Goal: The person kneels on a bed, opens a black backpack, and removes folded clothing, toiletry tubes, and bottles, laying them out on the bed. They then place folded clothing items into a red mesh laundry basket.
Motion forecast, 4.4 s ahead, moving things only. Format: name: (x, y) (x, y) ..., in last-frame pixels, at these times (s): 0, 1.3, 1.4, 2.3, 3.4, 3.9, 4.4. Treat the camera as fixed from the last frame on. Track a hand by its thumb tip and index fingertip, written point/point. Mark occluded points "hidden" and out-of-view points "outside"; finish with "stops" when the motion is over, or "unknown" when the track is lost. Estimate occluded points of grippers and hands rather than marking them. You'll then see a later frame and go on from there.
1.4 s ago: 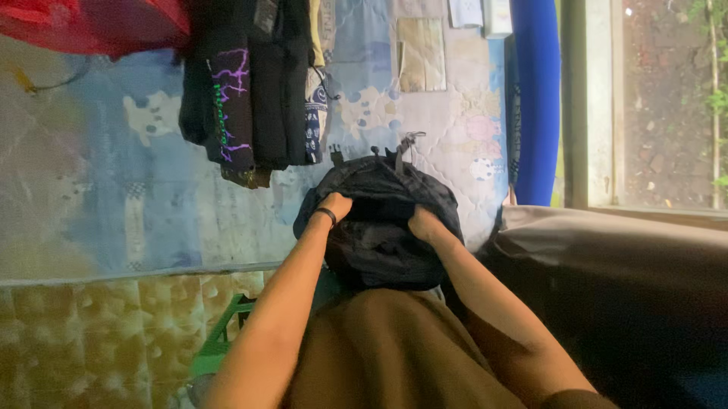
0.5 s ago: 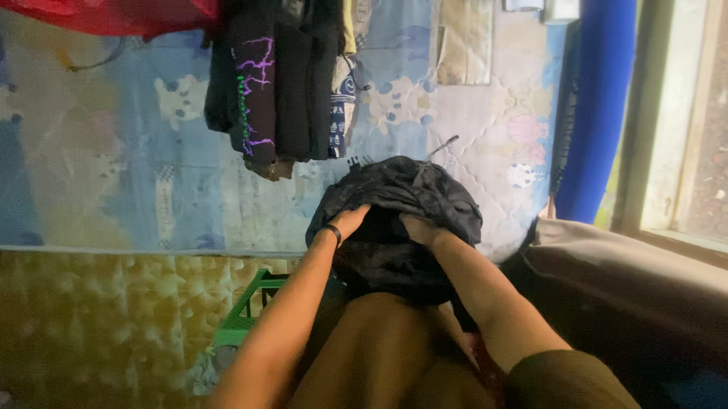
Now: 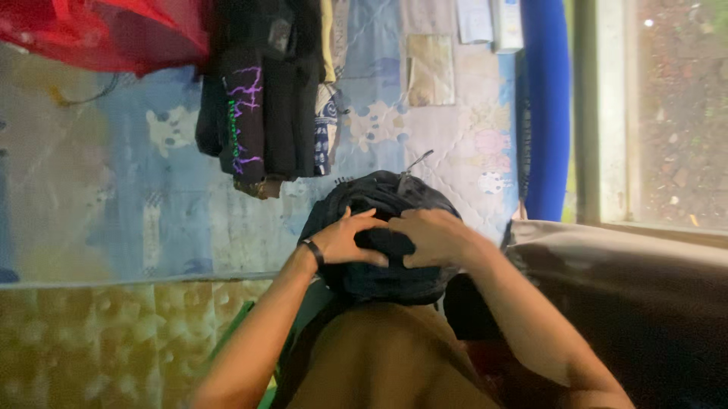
rolled black garment: (384, 241) (440, 291) (442, 280) (303, 131) (288, 129) (234, 150) (227, 136)
left hand: (385, 261)/(389, 225) (448, 291)/(458, 269) (451, 289)/(452, 264) (296, 174)/(294, 175) (285, 167)/(281, 173) (241, 186)/(247, 190) (237, 188)/(226, 201)
right hand: (408, 261)/(388, 227) (555, 230)/(441, 194) (484, 225)/(440, 183) (310, 84)/(306, 81) (286, 111)/(300, 91) (234, 131)/(215, 99) (229, 120)/(220, 100)

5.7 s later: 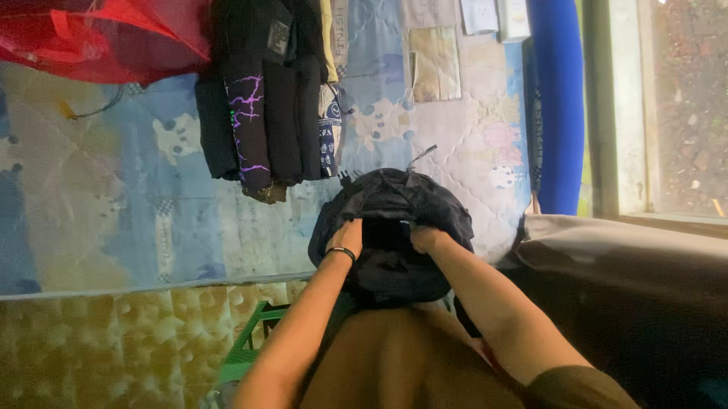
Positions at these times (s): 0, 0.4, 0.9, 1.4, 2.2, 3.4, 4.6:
black backpack: (391, 235) (391, 236) (387, 230) (378, 243) stops
rolled black garment with white label: hidden hidden hidden (403, 248) (431, 310) (381, 290) (389, 242)
left hand: (353, 231)/(357, 215) (362, 258)/(358, 218) (364, 243)/(354, 224) (403, 283)/(399, 231) (428, 312)/(414, 245) (335, 238)/(406, 246) (384, 291)/(387, 252)
right hand: (410, 231)/(406, 221) (400, 221)/(400, 209) (400, 238)/(394, 222) (427, 260)/(417, 211) (483, 232)/(441, 219) (462, 268)/(457, 241) (397, 163)/(391, 158)

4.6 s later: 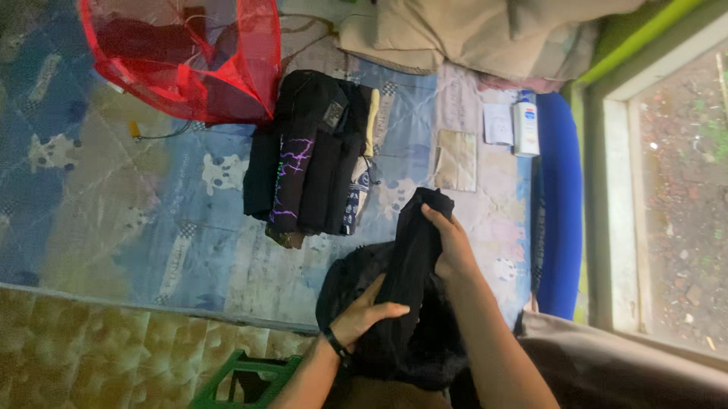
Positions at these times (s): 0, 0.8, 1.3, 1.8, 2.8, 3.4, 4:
black backpack: (381, 312) (381, 312) (381, 312) (381, 312) (401, 307) (397, 307) (417, 275)
rolled black garment with white label: (412, 267) (331, 122) (325, 111) (279, 147) (265, 162) stops
left hand: (403, 306)/(405, 281) (325, 154)/(327, 162) (320, 160)/(320, 161) (271, 192)/(269, 190) (388, 323)/(384, 323) (371, 290)/(359, 280) (365, 237)/(369, 266)
right hand: (426, 208)/(421, 205) (340, 106)/(355, 101) (329, 107)/(347, 94) (290, 134)/(302, 119) (411, 326)/(406, 323) (447, 291)/(444, 284) (508, 259)/(491, 243)

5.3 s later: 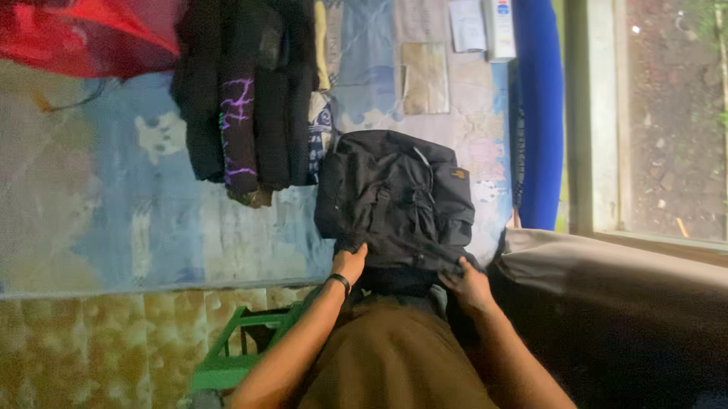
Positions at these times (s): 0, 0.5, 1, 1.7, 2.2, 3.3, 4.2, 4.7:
dark blue spouted sachet: hidden hidden hidden hidden hidden (330, 217) (342, 212) (391, 186)
left hand: (366, 242)/(357, 245) (320, 246)/(309, 259) (337, 220)/(327, 214) (339, 202)/(334, 207) (329, 199)/(327, 207) (337, 219)/(331, 220) (325, 197)/(312, 190) (386, 199)/(371, 194)
right hand: (464, 257)/(453, 257) (438, 292)/(442, 296) (360, 209)/(356, 208) (337, 202)/(338, 197) (342, 205)/(342, 196) (345, 225)/(343, 219) (339, 202)/(343, 206) (401, 165)/(396, 174)

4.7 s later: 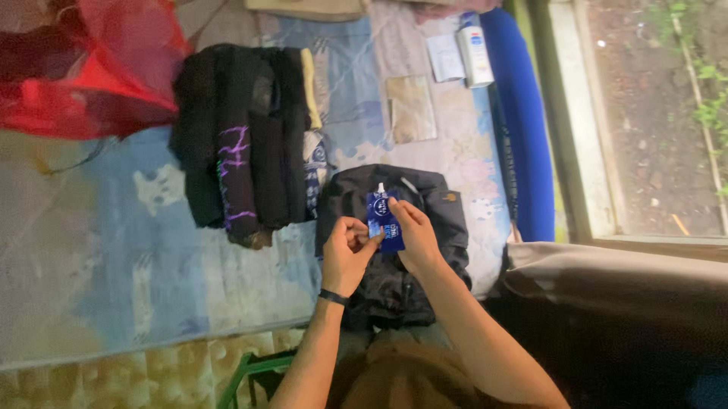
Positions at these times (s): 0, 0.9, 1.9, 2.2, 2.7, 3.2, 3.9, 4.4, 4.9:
dark blue spouted sachet: (384, 220) (435, 65) (448, 50) stops
round blue pomade tin: hidden hidden hidden hidden hidden (322, 261) (330, 261) (340, 224) (412, 170)
left hand: (381, 234)/(366, 229) (427, 82)/(426, 69) (426, 85)/(424, 80) (390, 128)/(389, 125) (316, 253)/(310, 251) (327, 259)/(306, 255) (325, 262)/(315, 255) (302, 215)/(328, 208) (388, 147)/(421, 145)
right hand: (393, 200)/(388, 209) (443, 71)/(444, 63) (434, 76)/(431, 71) (404, 116)/(399, 115) (337, 242)/(331, 238) (330, 261)/(325, 256) (336, 265)/(330, 253) (331, 246)/(334, 204) (412, 183)/(441, 154)

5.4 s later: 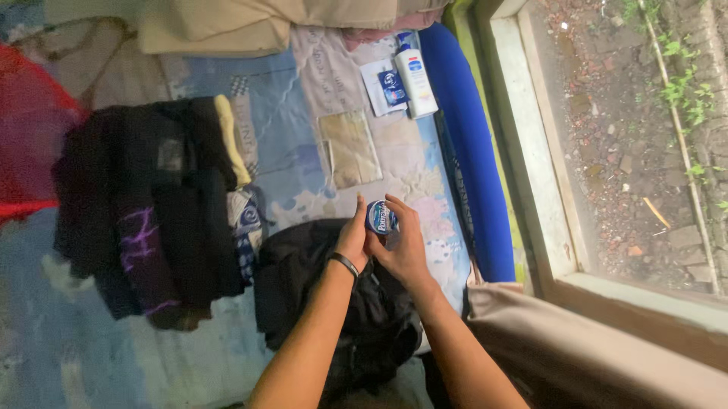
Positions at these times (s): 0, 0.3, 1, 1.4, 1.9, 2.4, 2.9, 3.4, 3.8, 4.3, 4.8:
round blue pomade tin: (382, 218) (387, 156) (389, 130) (394, 126) stops
left hand: (359, 198)/(383, 209) (389, 161)/(378, 159) (382, 138)/(376, 137) (340, 227)/(339, 226) (259, 363)/(243, 357) (268, 350)/(250, 347) (280, 334)/(271, 337) (270, 345)/(260, 343) (266, 336)/(249, 332) (255, 331)/(249, 325) (256, 366)/(251, 361)
right hand: (372, 235)/(390, 202) (380, 159)/(394, 144) (385, 139)/(392, 125) (369, 205)/(367, 190) (286, 345)/(276, 340) (278, 355)/(273, 347) (274, 351)/(270, 343) (285, 355)/(282, 349) (283, 354)/(281, 347) (283, 356)/(279, 347) (272, 360)/(274, 346)

